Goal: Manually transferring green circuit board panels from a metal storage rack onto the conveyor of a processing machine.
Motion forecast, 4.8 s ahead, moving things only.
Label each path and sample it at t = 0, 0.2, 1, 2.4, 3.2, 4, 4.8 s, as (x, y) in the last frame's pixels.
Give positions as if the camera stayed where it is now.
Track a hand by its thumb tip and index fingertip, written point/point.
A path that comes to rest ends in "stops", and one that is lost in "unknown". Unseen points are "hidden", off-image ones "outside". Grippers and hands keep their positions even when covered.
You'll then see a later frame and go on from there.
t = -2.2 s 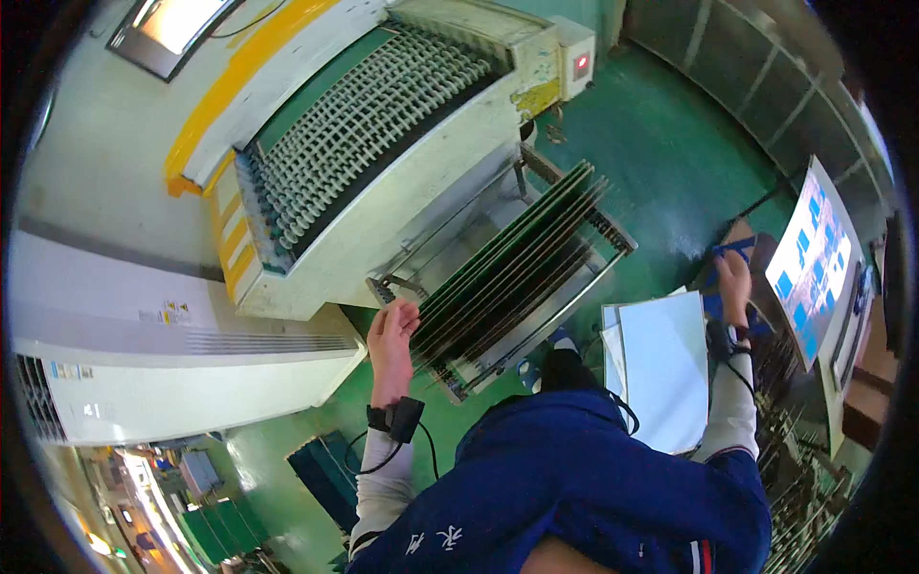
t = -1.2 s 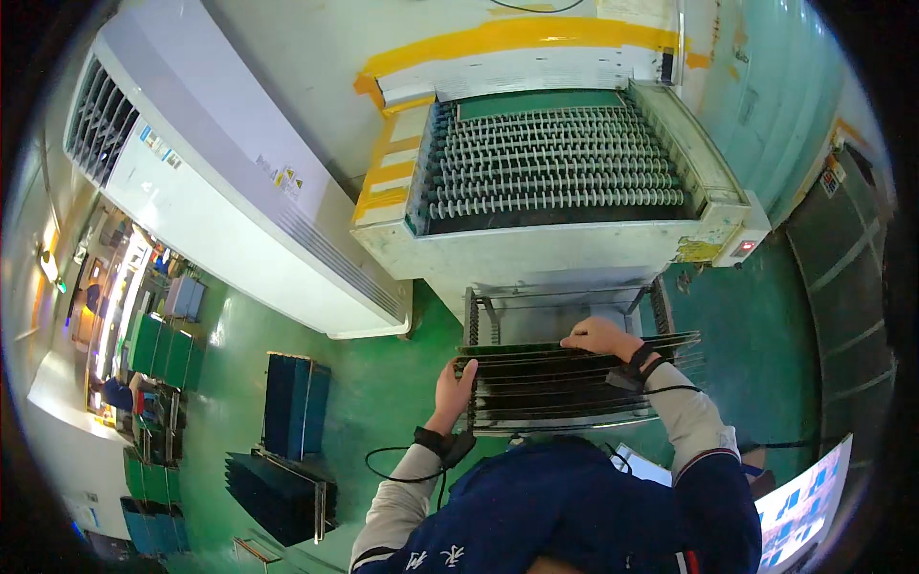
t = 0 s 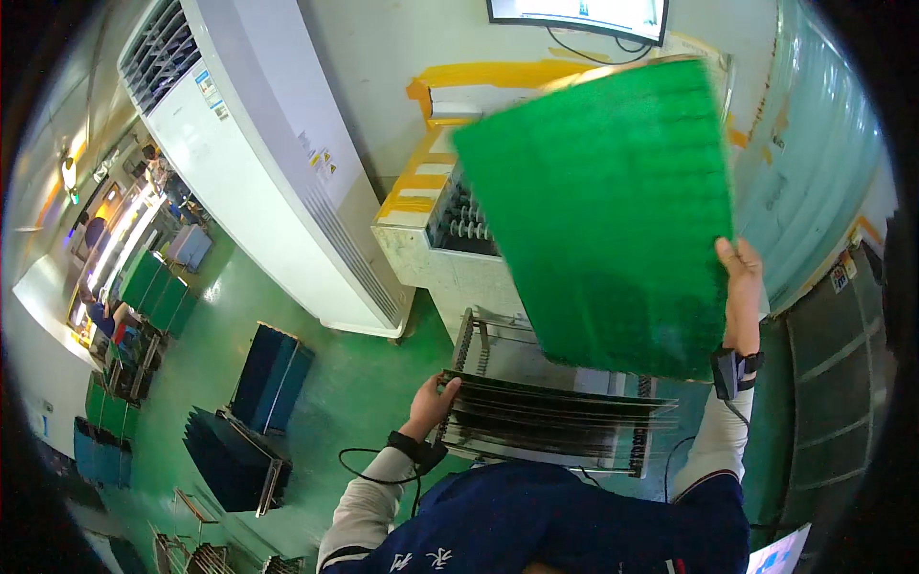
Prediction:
green circuit board panel: (610, 222) (614, 188) (578, 204) (581, 187) (598, 180) stops
right hand: (711, 248)/(708, 251) (707, 235)/(704, 222) (606, 250)/(596, 263) (582, 237)/(584, 223) (544, 385)/(551, 383) (537, 386)/(556, 394) (538, 389)/(564, 393)

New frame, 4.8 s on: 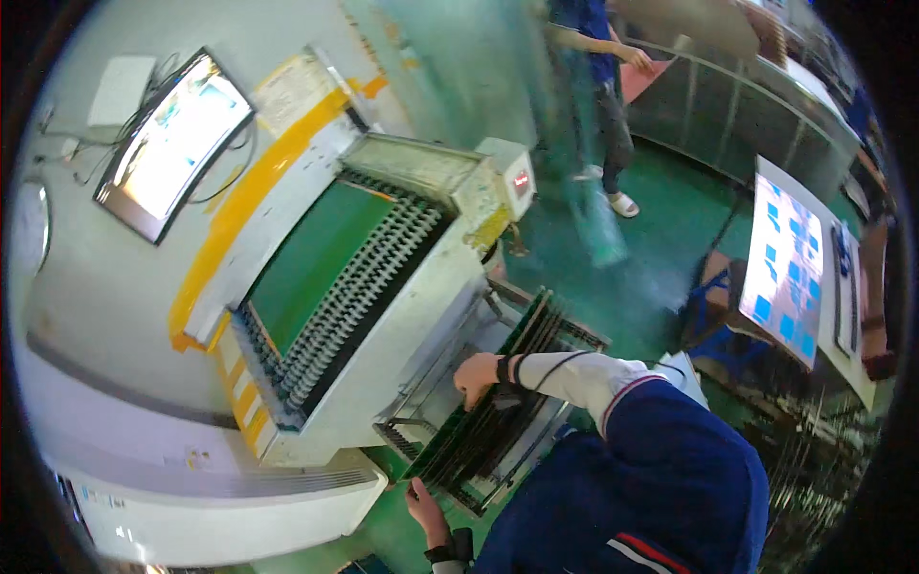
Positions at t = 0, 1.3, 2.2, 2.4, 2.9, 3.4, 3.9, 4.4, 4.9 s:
green circuit board panel: (477, 397) (480, 385) (475, 383) (472, 383) (474, 388) (481, 405) (451, 390) (307, 294) (347, 323)
right hand: (465, 410)/(482, 389) (467, 404)/(471, 393) (465, 404)/(463, 391) (464, 407)/(462, 392) (466, 409)/(464, 397) (471, 408)/(471, 404) (449, 402)/(449, 391) (410, 238)/(404, 238) (423, 299)/(417, 296)

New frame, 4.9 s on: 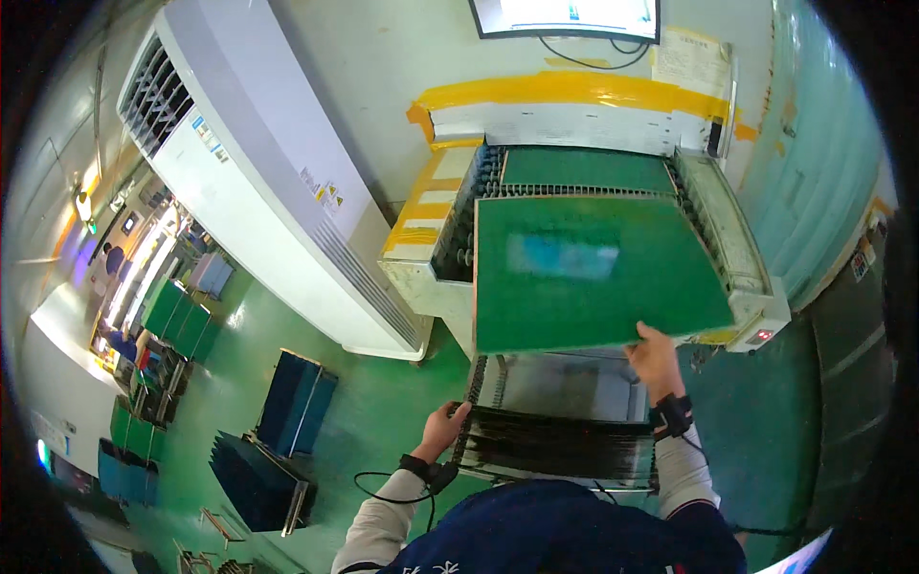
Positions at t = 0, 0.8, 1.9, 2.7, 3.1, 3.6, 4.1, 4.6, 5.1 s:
green circuit board panel: (592, 273) (584, 243) (584, 237) (538, 238) stops
green circuit board panel: (560, 418) (560, 418) (560, 418) (551, 418) (544, 408) (552, 395) stops
left hand: (468, 405)/(456, 404) (470, 407)/(457, 406) (470, 407)/(457, 405) (473, 402)/(463, 402) (477, 398)/(467, 399) (484, 400)/(472, 394) stops
right hand: (642, 323)/(640, 315) (612, 304)/(603, 312) (609, 302)/(600, 310) (560, 424)/(565, 421) (561, 411)/(575, 414) (569, 397)/(591, 400) (574, 405)/(590, 402) stops

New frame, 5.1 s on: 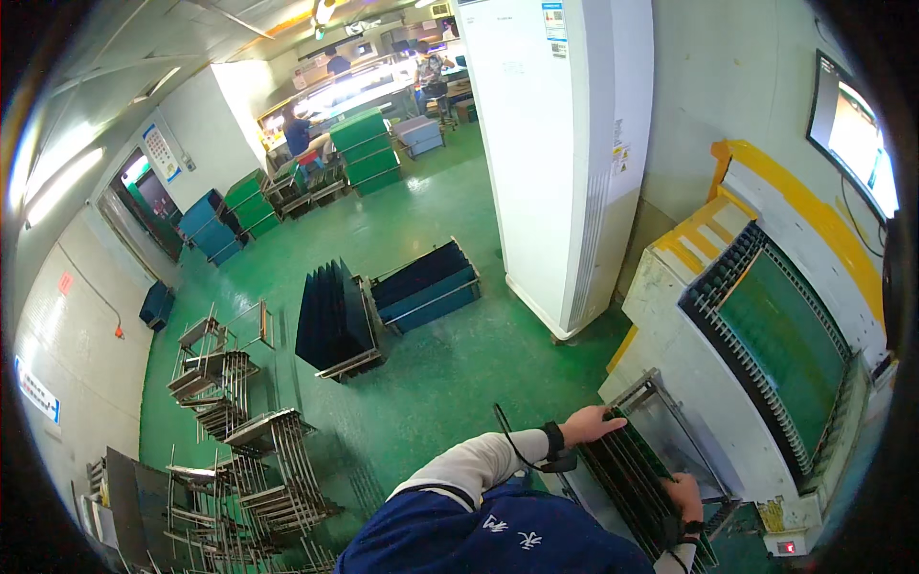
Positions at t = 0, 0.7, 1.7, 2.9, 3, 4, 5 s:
green circuit board panel: (652, 459) (652, 461) (650, 464) (654, 467) (655, 468) (651, 484) (648, 483)
left hand: (625, 421)/(611, 414) (625, 421)/(612, 415) (623, 425)/(609, 415) (624, 422)/(609, 418) (624, 421)/(610, 418) (609, 418)/(595, 406) (607, 417)/(594, 404)

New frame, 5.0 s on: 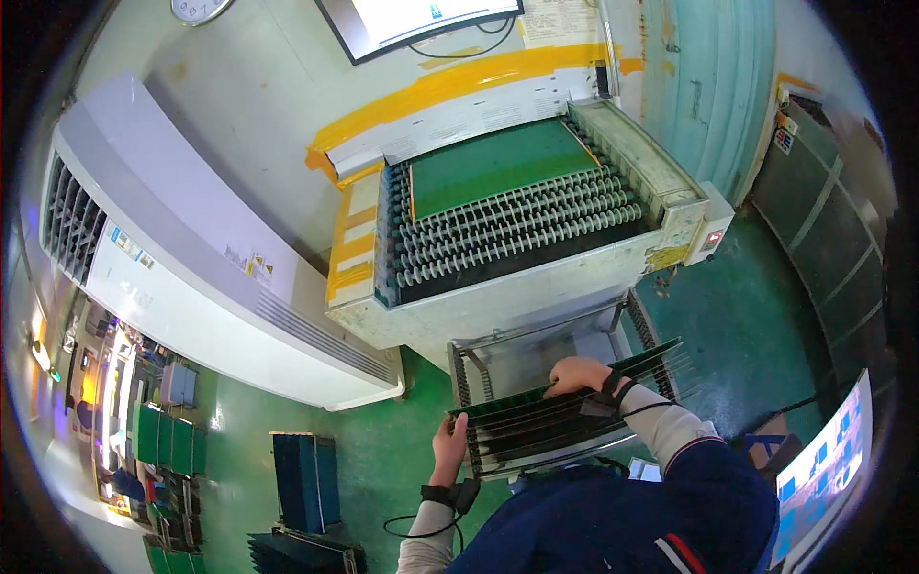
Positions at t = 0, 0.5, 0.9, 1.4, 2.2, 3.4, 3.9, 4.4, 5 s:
green circuit board panel: (557, 389) (558, 390) (557, 390) (560, 390) (555, 400) (504, 215) (517, 243) (507, 231) (515, 224)
right hand: (546, 397)/(561, 387) (546, 397)/(563, 387) (547, 398)/(563, 386) (547, 398)/(562, 385) (556, 398)/(566, 389) (615, 241)/(613, 225) (580, 267)/(579, 269) (566, 259)/(565, 263) (565, 252)/(556, 268)

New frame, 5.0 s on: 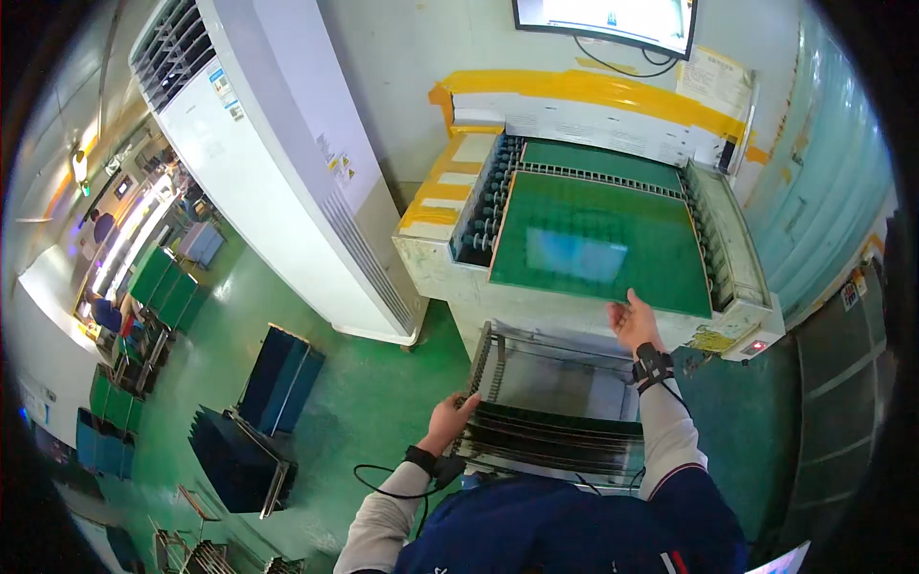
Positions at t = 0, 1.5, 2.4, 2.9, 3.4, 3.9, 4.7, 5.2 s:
green circuit board panel: (603, 241) (598, 231) (584, 211) stops
right hand: (628, 289)/(613, 299) (624, 290)/(613, 297) (573, 417)/(578, 417) (567, 411)/(581, 409) stops

